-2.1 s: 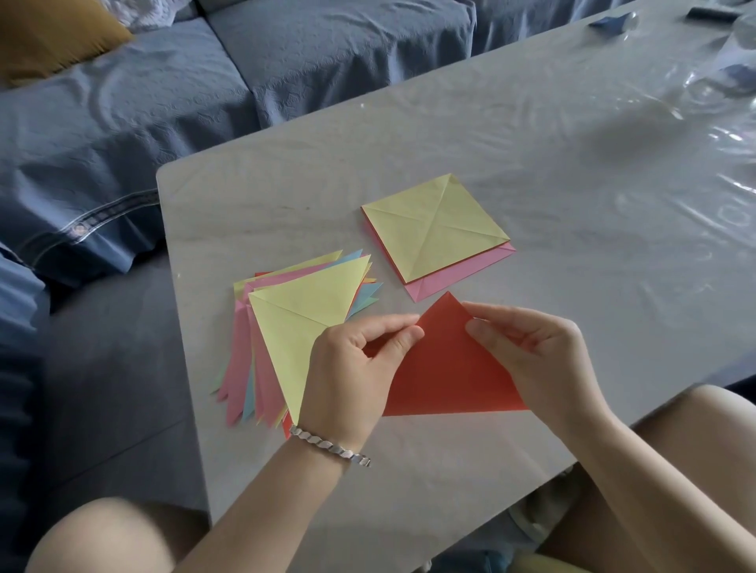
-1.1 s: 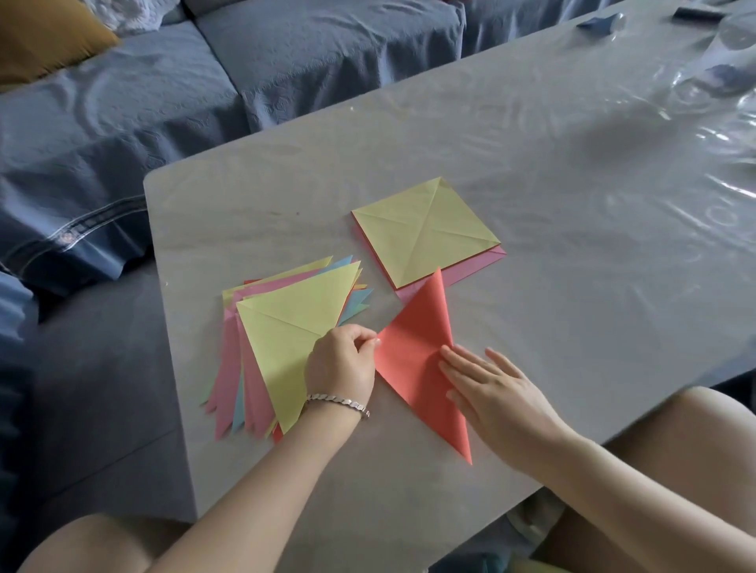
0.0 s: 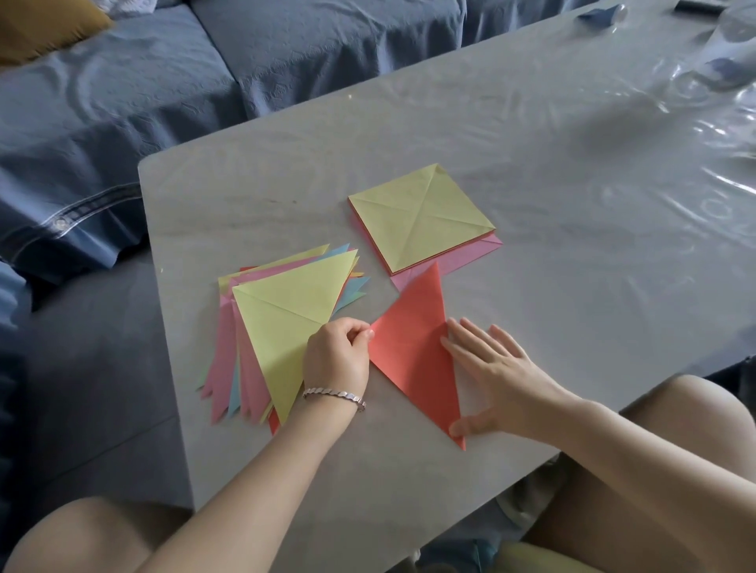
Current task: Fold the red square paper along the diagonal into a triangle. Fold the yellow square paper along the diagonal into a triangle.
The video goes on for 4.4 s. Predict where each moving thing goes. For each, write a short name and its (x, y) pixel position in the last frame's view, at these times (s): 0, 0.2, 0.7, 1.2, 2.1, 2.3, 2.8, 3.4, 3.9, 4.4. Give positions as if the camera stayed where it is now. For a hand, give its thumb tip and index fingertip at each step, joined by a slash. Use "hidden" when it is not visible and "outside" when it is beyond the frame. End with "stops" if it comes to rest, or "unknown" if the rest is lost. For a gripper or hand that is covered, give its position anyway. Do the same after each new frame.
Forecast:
red square paper: (421, 347) (420, 348) (319, 301) (299, 320) (282, 308) stops
yellow square paper: (419, 216) (419, 216) (419, 216) (417, 211) (414, 210) (422, 214) (455, 257) (387, 324) (383, 331) (402, 328)
left hand: (365, 325)/(368, 327) (366, 326)/(368, 327) (262, 259)/(270, 262) (243, 278)/(250, 280) (402, 245)/(393, 234) (400, 247)/(396, 237) (420, 266)/(395, 256) (330, 311)/(335, 313) (324, 316)/(326, 311) (347, 325)/(366, 324)
right hand: (449, 435)/(440, 325) (455, 457)/(438, 327) (393, 269)/(405, 240) (380, 265)/(403, 252) (466, 211)/(480, 204) (466, 223)/(473, 225) (501, 268)/(502, 256) (462, 369)/(456, 360) (442, 378)/(420, 349) (435, 336)/(439, 341)

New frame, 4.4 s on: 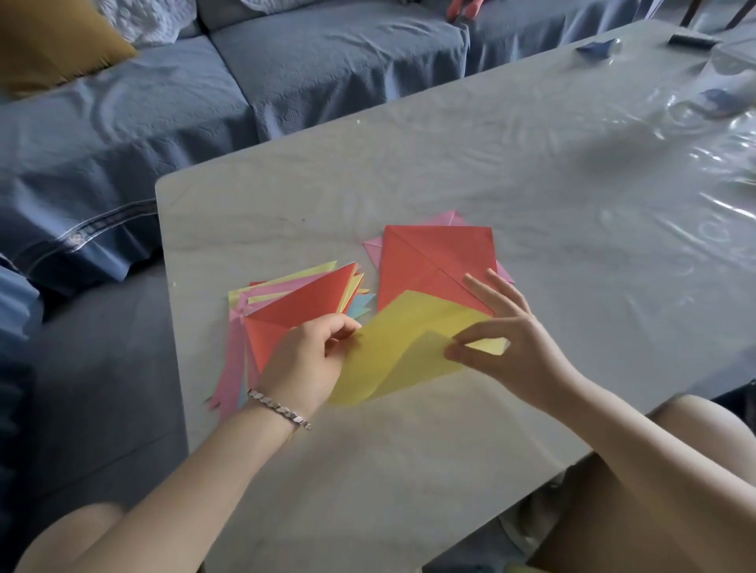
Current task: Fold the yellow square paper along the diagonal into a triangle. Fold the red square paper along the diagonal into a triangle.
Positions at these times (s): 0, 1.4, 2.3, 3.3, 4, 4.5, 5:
yellow square paper: (408, 343) (426, 366) (431, 364) (427, 364) (429, 367) (428, 366) (358, 320)
left hand: (353, 340)/(371, 339) (409, 328)/(416, 306) (410, 335)/(422, 308) (376, 346)/(379, 350) (372, 346)/(375, 349) (372, 347)/(375, 349) (299, 286)/(305, 287)
right hand: (439, 351)/(443, 356) (441, 332)/(439, 315) (441, 329)/(439, 319) (448, 395)/(442, 399) (435, 329)/(438, 289) (449, 484)/(443, 363) (474, 294)/(506, 281)

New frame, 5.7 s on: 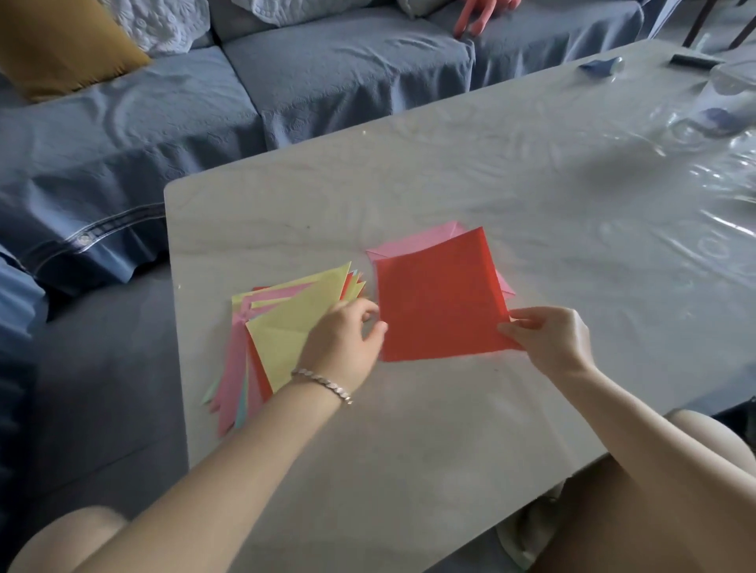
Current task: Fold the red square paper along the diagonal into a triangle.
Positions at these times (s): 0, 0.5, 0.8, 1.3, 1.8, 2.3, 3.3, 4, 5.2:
red square paper: (443, 301) (436, 313) (405, 345) (420, 360) (442, 370) (449, 383) (446, 381) (455, 413) (424, 368)
left hand: (377, 319)/(374, 305) (401, 318)/(373, 312) (357, 316)/(353, 322) (384, 320)/(395, 323) (431, 332)/(428, 305) (428, 336)/(432, 316) (422, 334)/(430, 315) (446, 364)/(450, 348) (377, 346)/(377, 350)
right hand: (501, 324)/(505, 311) (506, 348)/(506, 344) (471, 417)/(451, 363) (453, 359)/(448, 352) (447, 338)/(456, 344) (448, 338)/(462, 330) (449, 337)/(451, 322) (446, 367)/(436, 359) (441, 302)/(439, 285)

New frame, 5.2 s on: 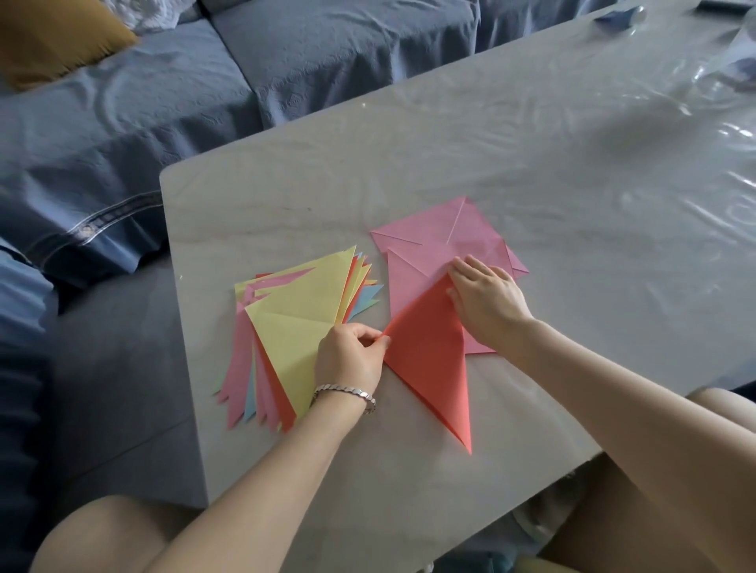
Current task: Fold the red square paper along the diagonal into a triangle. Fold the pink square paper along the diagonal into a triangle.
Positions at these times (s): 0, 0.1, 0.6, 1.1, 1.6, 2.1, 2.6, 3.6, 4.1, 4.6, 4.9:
red square paper: (435, 352) (434, 356) (439, 359) (402, 322) (329, 315) (309, 321) stops
pink square paper: (425, 274) (425, 274) (425, 274) (425, 274) (454, 297) (475, 320) (471, 292) (455, 348) (458, 363) stops
left hand: (385, 332)/(386, 335) (386, 332)/(385, 336) (385, 333)/(384, 337) (346, 283)/(349, 287) (318, 306)/(315, 282) (418, 314)/(396, 290) (426, 285)/(387, 277) (419, 321)/(439, 334) (429, 322)/(431, 295) (432, 320)/(438, 293) (430, 320)/(439, 297)
right hand: (450, 283)/(448, 265) (447, 286)/(447, 258) (453, 425)/(457, 322) (490, 317)/(505, 295) (506, 314)/(513, 298) (547, 333)/(542, 323) (537, 312)/(533, 309) (471, 327)/(479, 324) (460, 324)/(471, 311) (466, 323)/(467, 309) (469, 326)/(471, 311)

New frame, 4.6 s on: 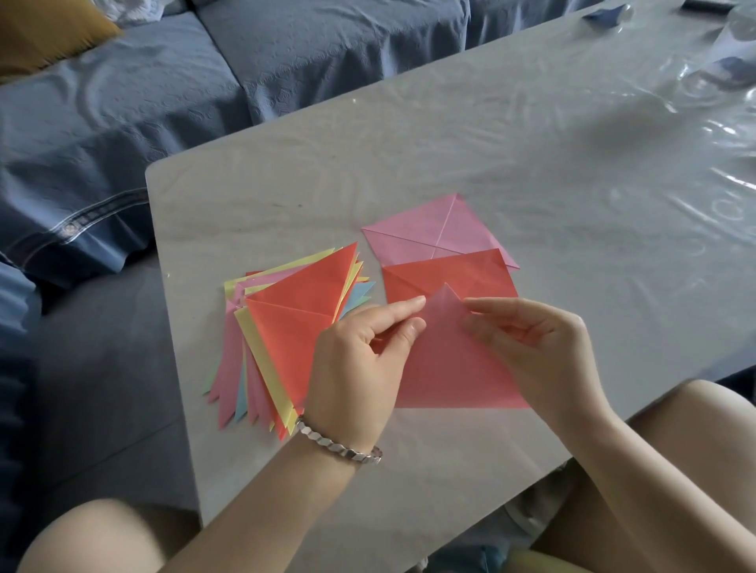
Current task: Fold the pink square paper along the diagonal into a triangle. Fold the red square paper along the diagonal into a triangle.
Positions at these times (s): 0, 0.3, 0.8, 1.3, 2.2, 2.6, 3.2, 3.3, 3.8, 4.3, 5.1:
pink square paper: (451, 360) (453, 361) (456, 376) (462, 354) (435, 349) (434, 350) (402, 317) (364, 301) (314, 307) (289, 323) (289, 323)
red square paper: (451, 273) (451, 273) (451, 273) (451, 273) (451, 273) (451, 273) (451, 273) (451, 273) (446, 321) (467, 335) (429, 370)
left hand: (424, 316)/(430, 289) (422, 316)/(431, 293) (423, 327)/(431, 309) (409, 323)/(415, 324) (379, 330)/(382, 333) (377, 333)/(381, 335) (345, 306)/(349, 308) (301, 281)/(306, 282) (299, 297)/(291, 273) (400, 296)/(379, 296) (410, 315)/(416, 304)
right hand: (458, 319)/(459, 305) (461, 322)/(463, 307) (459, 329)/(463, 322) (445, 340)/(437, 307) (444, 278)/(437, 259) (449, 382)/(449, 309) (470, 379)/(474, 305) (479, 339)/(496, 291) (485, 335)/(496, 310) (524, 342)/(530, 322) (451, 336)/(456, 342)

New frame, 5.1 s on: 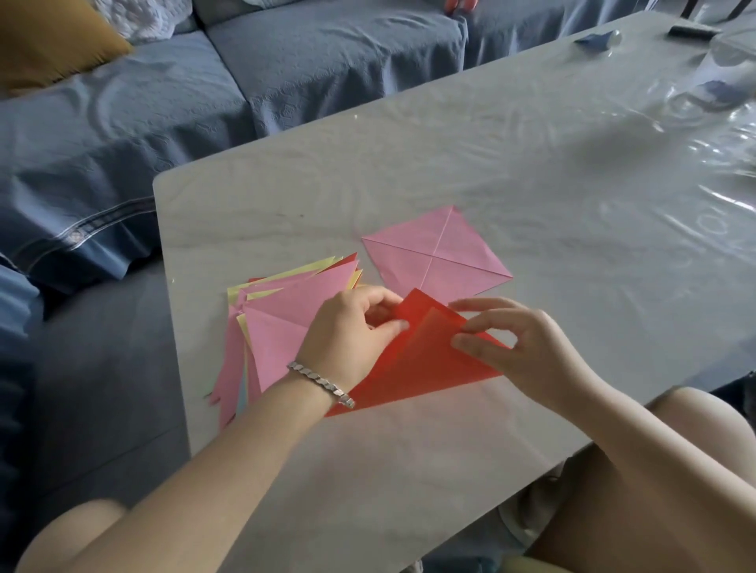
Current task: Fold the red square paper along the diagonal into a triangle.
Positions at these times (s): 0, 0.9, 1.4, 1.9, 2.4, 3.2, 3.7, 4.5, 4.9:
red square paper: (419, 358) (432, 367) (426, 366) (429, 365) (472, 392) (425, 344) stops
left hand: (406, 319)/(412, 308) (413, 325)/(415, 297) (414, 326)/(421, 298) (412, 326)/(416, 301) (436, 350)/(443, 350) (372, 334)/(374, 336) stops
right hand: (444, 339)/(450, 344) (447, 320)/(449, 307) (448, 321)/(448, 307) (449, 323)/(447, 312) (447, 343)/(436, 341) (445, 345)/(449, 335) (438, 277)/(437, 262) (433, 362)/(444, 302) (436, 425)/(433, 322)

